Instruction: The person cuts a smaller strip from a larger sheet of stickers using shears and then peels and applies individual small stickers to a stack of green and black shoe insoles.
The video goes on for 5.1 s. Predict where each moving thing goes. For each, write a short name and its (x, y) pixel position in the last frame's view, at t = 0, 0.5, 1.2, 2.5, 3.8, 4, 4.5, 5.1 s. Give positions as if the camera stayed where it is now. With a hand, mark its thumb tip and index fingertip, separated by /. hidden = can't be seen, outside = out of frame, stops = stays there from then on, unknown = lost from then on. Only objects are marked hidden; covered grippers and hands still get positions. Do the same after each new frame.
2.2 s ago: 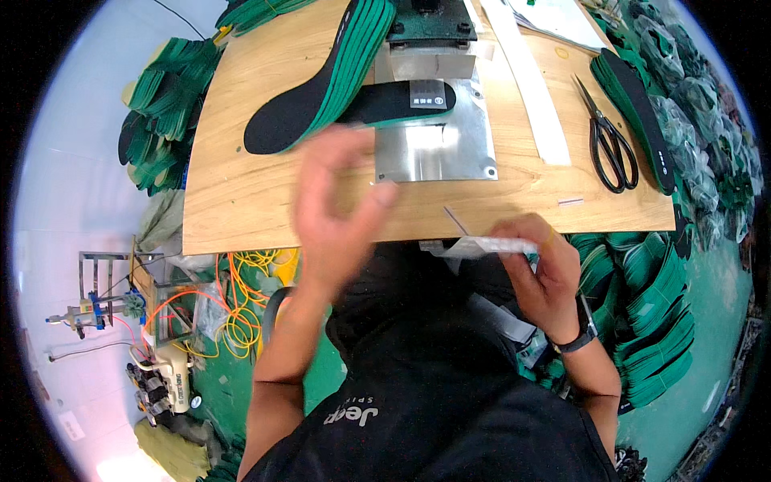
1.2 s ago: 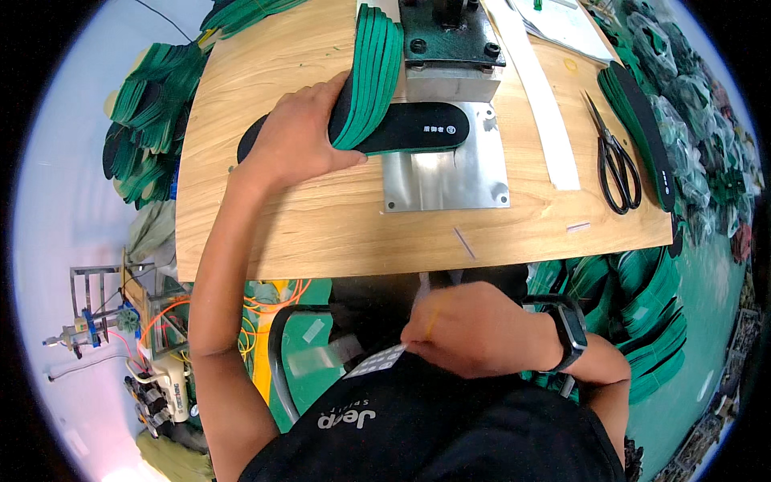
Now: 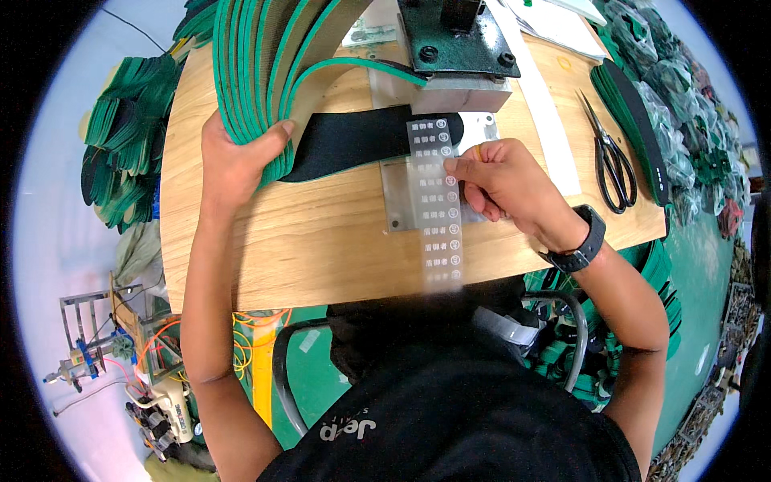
stack of green and black insoles: (289, 90) (293, 96) (293, 98) (296, 100) (307, 92) (305, 93) (322, 110) (296, 181)
clear strip of logo stickers: (436, 202) (442, 202) (442, 204) (447, 205) (447, 207) (445, 209) (447, 211) (537, 228)
left hand: (289, 127)/(277, 115) (292, 126)/(280, 112) (293, 132)/(281, 121) (296, 133)/(283, 117) (300, 130)/(291, 108) (300, 132)/(289, 112) (312, 140)/(309, 103) (277, 214)/(271, 147)
right hand: (451, 166)/(462, 189) (451, 156)/(463, 181) (452, 164)/(460, 184) (452, 162)/(468, 185) (459, 162)/(471, 190) (459, 165)/(471, 192) (457, 170)/(465, 191) (600, 1)/(588, 10)

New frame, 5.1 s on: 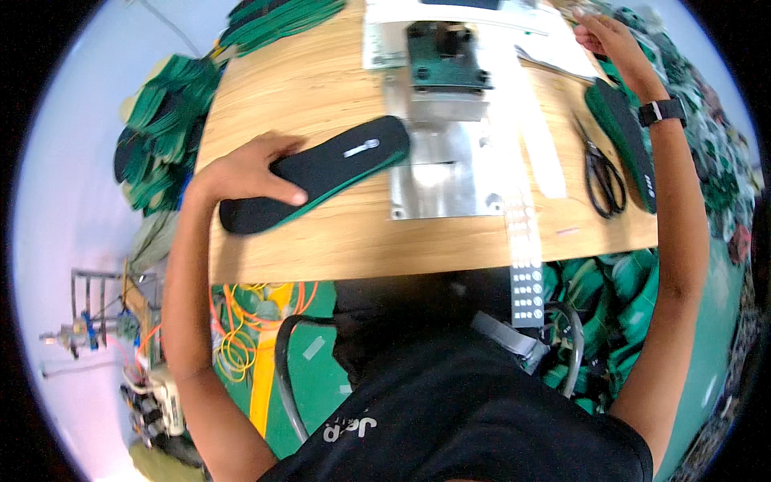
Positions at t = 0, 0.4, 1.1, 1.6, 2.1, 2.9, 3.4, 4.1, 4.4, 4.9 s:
stack of green and black insoles: (319, 172) (291, 173) (304, 157) (230, 243) (278, 167) (268, 190) (274, 206) (312, 446) (319, 392) (353, 304)
second stack of green and black insoles: (623, 139) (624, 142) (647, 131) (284, 245) (303, 215) (297, 227) (303, 239) (379, 466) (399, 422) (410, 364)
yellow rubber band: hidden hidden hidden hidden (330, 145) (289, 156) (288, 172) hidden hidden hidden
left hand: (300, 198)/(300, 146) (282, 205)/(262, 150) (267, 210)/(263, 155) (274, 240)/(273, 228) (209, 268)/(195, 184) (284, 263)/(245, 188) (290, 274)/(243, 207) (356, 373)/(371, 364) (371, 330)/(389, 318) (306, 282)/(318, 276)
right hand: (583, 21)/(575, 32) (626, 134)/(634, 141) (644, 130)/(652, 125) (290, 273)/(267, 190) (335, 232)/(295, 139) (319, 244)/(260, 154) (320, 245)/(263, 169) (404, 479)/(310, 407) (413, 455)/(329, 369) (456, 394)/(404, 276)

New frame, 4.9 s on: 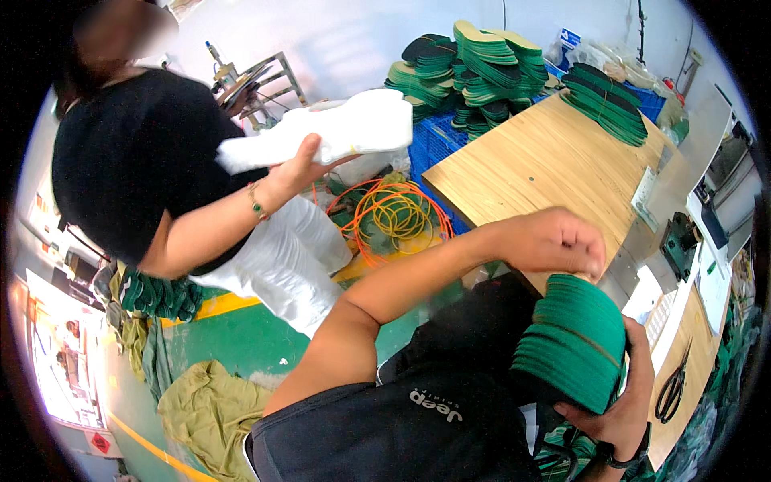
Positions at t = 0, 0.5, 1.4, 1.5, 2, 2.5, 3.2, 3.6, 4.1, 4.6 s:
stack of green and black insoles: (581, 307) (622, 269) (656, 317) (662, 316) (663, 377) (690, 383) (672, 322) hidden hidden hidden
second stack of green and black insoles: (566, 368) (611, 347) (666, 367) (668, 366) (636, 433) (661, 451) (620, 386) hidden hidden hidden
yellow rubber band: hidden hidden (652, 391) (641, 372) (604, 438) (624, 433) hidden hidden hidden hidden
left hand: (594, 272)/(591, 276) (601, 272)/(596, 273) (602, 412)/(630, 294) (609, 407)/(638, 289) (586, 463)/(608, 420) (574, 435)/(626, 381) (598, 441)/(646, 280) (617, 336)/(633, 333) (585, 319)/(586, 327) (592, 409)/(585, 410)
right hand: (564, 410)/(618, 317) (614, 342)/(642, 299) (703, 419)/(713, 413) (640, 423)/(649, 426) (626, 457)/(627, 416) outside/(655, 448) (570, 415)/(634, 385) outside unknown

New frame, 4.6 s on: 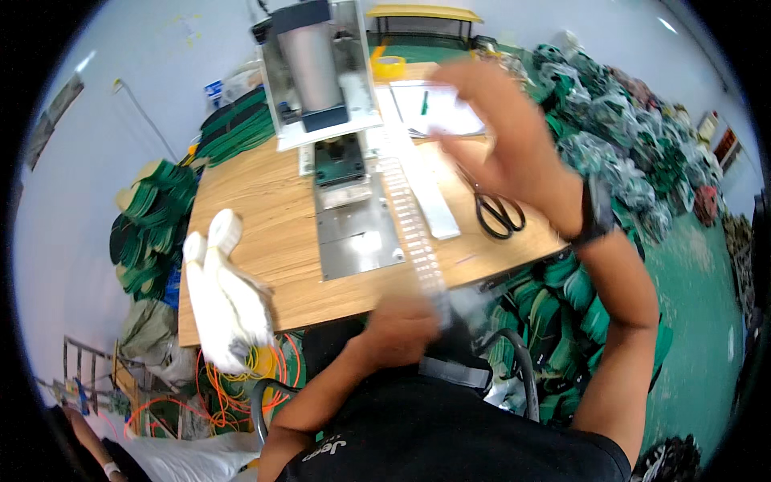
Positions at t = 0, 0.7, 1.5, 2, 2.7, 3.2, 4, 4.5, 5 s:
bundles of white sticker strips: (225, 293) (225, 293) (225, 293) (238, 283) (238, 289) (517, 293) (450, 125) (436, 138) (436, 138)
left hand: (424, 326)/(420, 334) (411, 386)/(413, 387) (400, 393)/(405, 394) (193, 249)/(198, 274) (195, 262)/(208, 264) (446, 322)/(467, 269) (237, 313)/(230, 294) (230, 304)/(236, 290) (202, 292)/(202, 295)
right hand: (441, 127)/(438, 80) outside (377, 335)/(380, 325) (222, 248)/(244, 239) (209, 281)/(225, 258) (521, 226)/(514, 197) (450, 110)/(456, 96) (475, 119)/(482, 91) (571, 256)/(583, 244)

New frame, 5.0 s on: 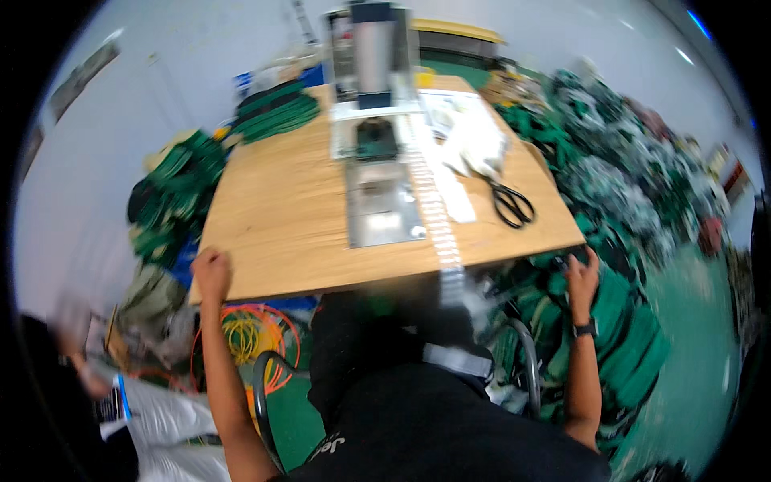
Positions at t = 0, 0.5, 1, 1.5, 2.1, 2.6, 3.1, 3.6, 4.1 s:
banded bundle of green and black insoles: (277, 118) (277, 118) (277, 118) (277, 118) (272, 123) (279, 133) (270, 216) (269, 235) (260, 227)
left hand: (219, 259)/(219, 262) (264, 261)/(264, 263) (256, 245)/(256, 249) (248, 191)/(253, 190) (268, 105)/(256, 108) (279, 152)/(266, 122) (273, 221)/(246, 196) (270, 249)/(264, 227) (255, 253)/(242, 219)
right hand: (574, 258)/(586, 248) (558, 178)/(562, 172) (556, 181)/(563, 184) (559, 185)/(568, 203) (560, 188)/(566, 201) (559, 188)/(565, 200) (554, 165)/(560, 156) (269, 252)/(291, 206) (294, 268)/(295, 227)

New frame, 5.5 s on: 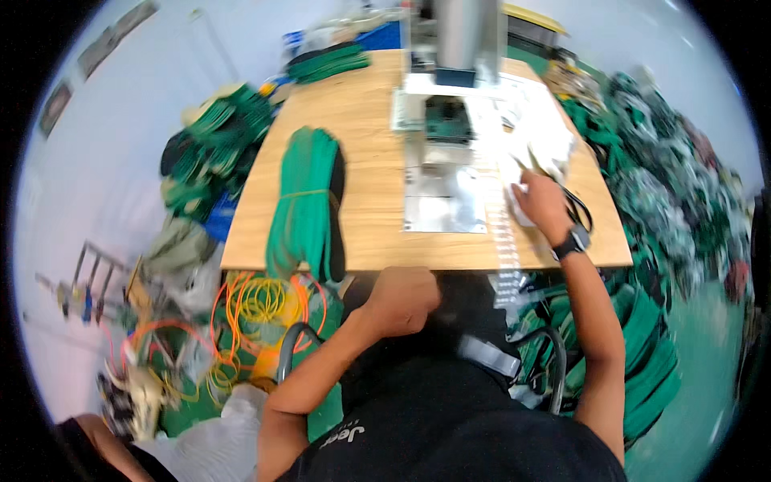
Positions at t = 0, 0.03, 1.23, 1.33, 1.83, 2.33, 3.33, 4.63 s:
banded bundle of green and black insoles: (308, 202) (308, 202) (301, 204) (286, 214) (297, 207) (294, 208) (296, 220) (294, 197)
left hand: (423, 298)/(422, 304) (417, 298)/(416, 303) (268, 213)/(258, 199) (262, 218)/(251, 205) (274, 209)/(256, 184) (268, 209)/(253, 182) (296, 240)/(281, 224) (258, 218)/(261, 185)
right hand: (507, 189)/(516, 187) (510, 184)/(520, 180) (332, 258)/(334, 217) (404, 249)/(405, 215) (541, 171)/(546, 152) (544, 160)/(545, 159) (364, 230)/(371, 209) (325, 266)/(332, 234)

